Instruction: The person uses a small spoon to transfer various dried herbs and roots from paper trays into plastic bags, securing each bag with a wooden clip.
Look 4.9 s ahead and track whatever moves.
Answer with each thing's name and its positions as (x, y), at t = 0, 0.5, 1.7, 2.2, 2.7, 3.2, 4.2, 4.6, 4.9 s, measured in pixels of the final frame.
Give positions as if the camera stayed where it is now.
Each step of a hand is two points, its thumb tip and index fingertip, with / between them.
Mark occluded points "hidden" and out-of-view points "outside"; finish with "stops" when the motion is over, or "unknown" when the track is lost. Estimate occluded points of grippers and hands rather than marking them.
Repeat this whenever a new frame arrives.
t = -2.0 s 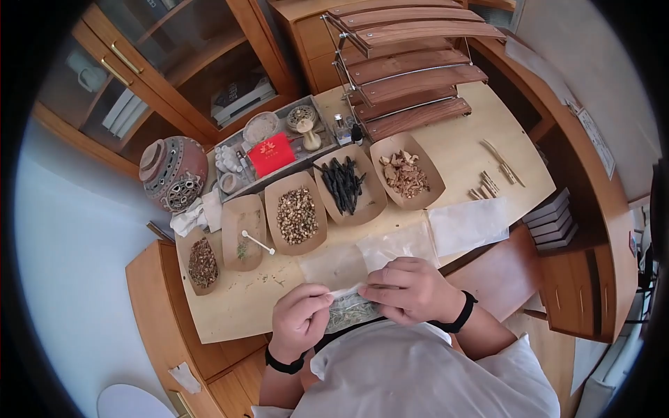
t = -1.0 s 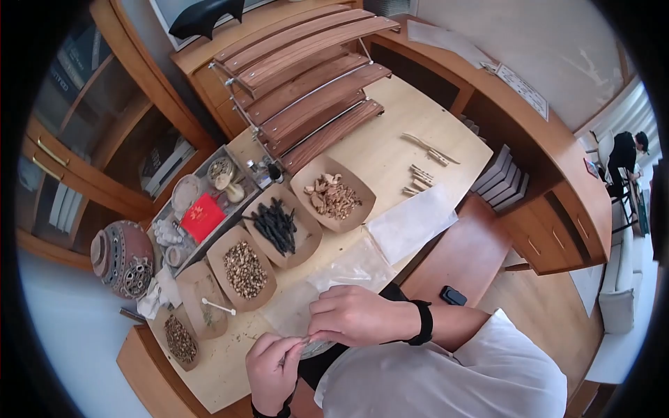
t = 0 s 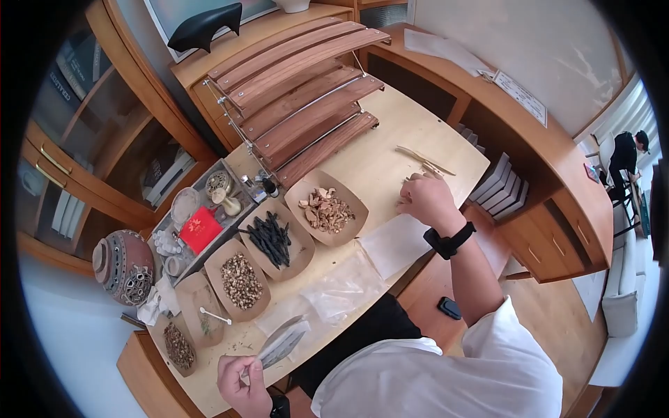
plastic bag of green herbs: (282, 342) (282, 334) (248, 382) (245, 382) (207, 403) (213, 398) stops
wooden clip: (379, 223) (332, 255) (217, 371) (210, 375) (205, 377) stops
left hand: (255, 361)/(251, 361) (247, 358)/(243, 355) (215, 384)/(211, 381) (249, 387)/(218, 380) (231, 381)/(205, 371) (223, 342)/(219, 339) (228, 350)/(211, 340) (225, 341)/(217, 340) (287, 345)/(250, 328)
right hand: (405, 205)/(408, 200) (342, 253)/(336, 238) (280, 381)/(262, 366) (285, 373)/(274, 361) (295, 365)/(285, 356) (316, 357)/(307, 351) (315, 362)/(291, 351) (346, 325)/(333, 315) (348, 320)/(333, 301)

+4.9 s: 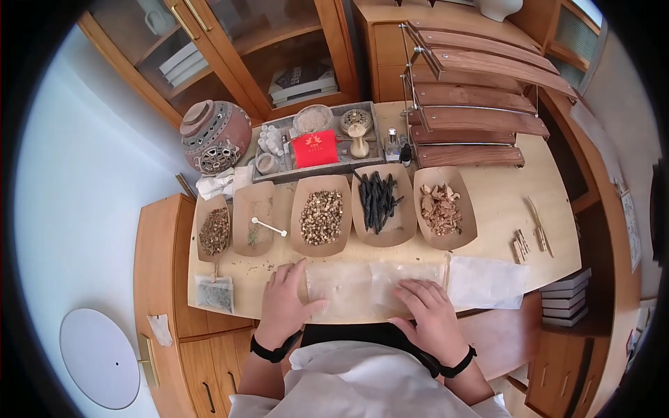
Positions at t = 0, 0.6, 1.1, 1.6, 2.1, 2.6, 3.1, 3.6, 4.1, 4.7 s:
clear plastic bag: (340, 289) (315, 299) (291, 303) (288, 284) (292, 284) (291, 286) (270, 290) (261, 292) stops
left hand: (321, 301)/(302, 263) (297, 304)/(285, 273) (310, 343)/(250, 271) (291, 306)/(268, 256) (272, 298)/(268, 291) (270, 300)/(269, 296) (239, 286)/(240, 289) (237, 281)/(240, 267) (240, 283)/(245, 266) (230, 289)/(240, 272)
right hand: (395, 318)/(398, 293) (330, 293)/(331, 273) (300, 301)/(303, 301) (294, 280)/(300, 275) (312, 286)/(292, 280) (308, 285)/(292, 277) (282, 278)/(272, 263) (266, 291)/(247, 272) (274, 288)/(257, 279) (265, 233)/(268, 223)

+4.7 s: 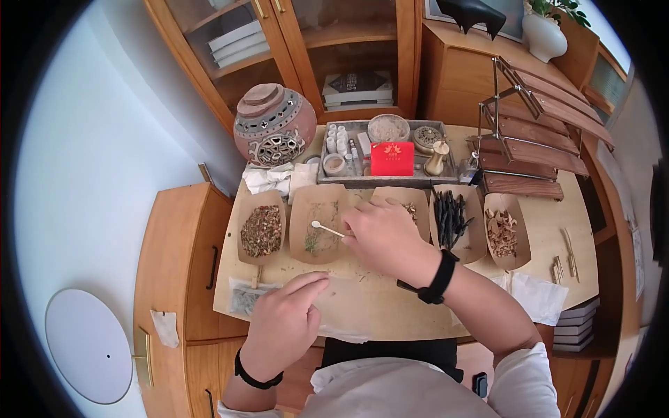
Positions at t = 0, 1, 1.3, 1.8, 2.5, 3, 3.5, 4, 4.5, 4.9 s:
clear plastic bag: (344, 309) (374, 297) (372, 291) (374, 284) (377, 282) (379, 289) (379, 278) (384, 284) (379, 288) (379, 292)
small white spoon: (333, 231) (428, 202) (442, 206) (424, 207) (411, 221) (391, 258) (393, 270) (387, 275) (375, 282) (391, 288)
left hand: (308, 302)/(325, 282) (341, 284)/(354, 271) (344, 276)/(352, 262) (345, 268)/(352, 252) (349, 271)/(356, 251) (350, 270)/(360, 248) (343, 271)/(362, 247) (394, 322)/(374, 248) (399, 318)/(381, 262) (390, 321)/(369, 289)
right hand: (348, 239)/(353, 229) (455, 213)/(451, 216) (462, 203)/(461, 204) (439, 198)/(442, 200) (425, 217)/(426, 217) (415, 248)/(417, 247) (418, 269)/(413, 263) (407, 276)/(410, 276) (394, 286)/(390, 290) (411, 293)/(413, 293)

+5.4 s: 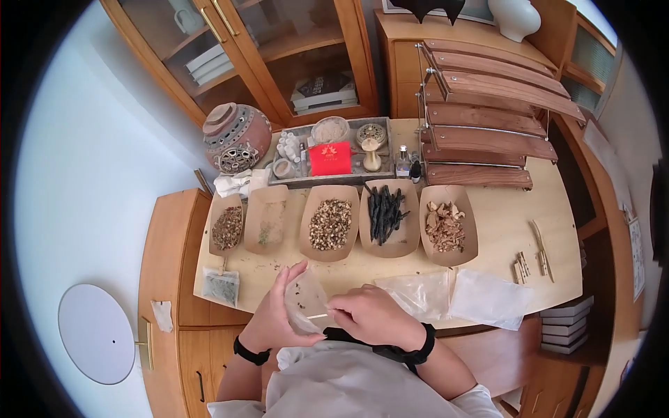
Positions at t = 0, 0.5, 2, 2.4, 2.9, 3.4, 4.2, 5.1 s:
clear plastic bag: (308, 300) (307, 313) (269, 301) (279, 276) (299, 271) (290, 269) hidden (293, 267)
small white spoon: (318, 316) (313, 328) (276, 295) (286, 270) (355, 249) (348, 208) (335, 210) (313, 225)
left hand: (323, 340)/(285, 263) (323, 354)/(284, 276) (293, 322)/(237, 264) (294, 298)/(255, 237) (307, 292)/(273, 235) (301, 288)/(261, 234) unknown
right hand: (333, 314)/(335, 312) (326, 325)/(329, 324) (292, 299)/(300, 302) (303, 276)/(306, 271) (380, 250)/(377, 245) (368, 205)/(368, 204) (346, 202)/(348, 204) (338, 224)/(329, 215)

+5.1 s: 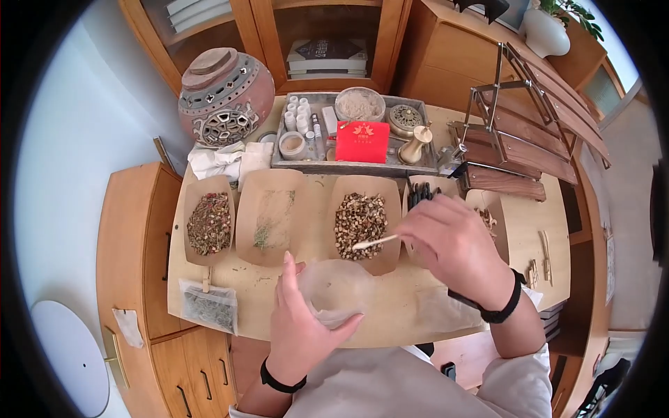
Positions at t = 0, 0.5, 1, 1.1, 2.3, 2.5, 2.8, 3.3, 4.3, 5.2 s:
small white spoon: (377, 241) (375, 217) (373, 223) (372, 233) (379, 226) (379, 229) (371, 248) (396, 190) (375, 237) (368, 213)
right hand: (414, 241)/(406, 230) (390, 210)/(389, 211) (387, 218)/(388, 217) (389, 226)/(388, 228) (389, 222)/(387, 220) (390, 225)/(389, 222) (391, 246)/(388, 242) (411, 186)/(412, 185) (388, 230)/(385, 229) (377, 209)/(377, 206)

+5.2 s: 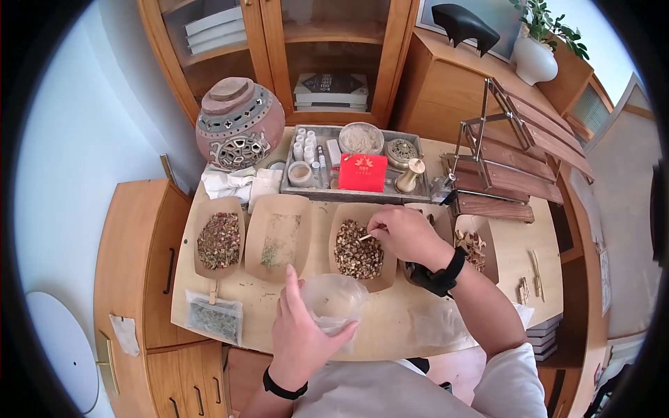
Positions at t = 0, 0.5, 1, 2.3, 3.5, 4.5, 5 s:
clear plastic bag: (334, 303) (334, 302) (333, 303) (335, 301) (333, 303) (335, 306) (342, 314)
small white spoon: (367, 236) (370, 250) (389, 235) (349, 280) (366, 251) (364, 293) (351, 312)
left hand: (351, 325)/(285, 267) (351, 324)/(284, 266) (352, 325)/(284, 267) (353, 323)/(285, 264) (350, 325)/(281, 267) (350, 328)/(291, 266) (359, 336)/(309, 273)
right hand: (375, 232)/(375, 230) (380, 246)/(379, 244) (411, 239)/(404, 234) (376, 271)/(374, 268) (378, 248)/(376, 246) (389, 296)/(384, 288) (376, 313)/(371, 307)

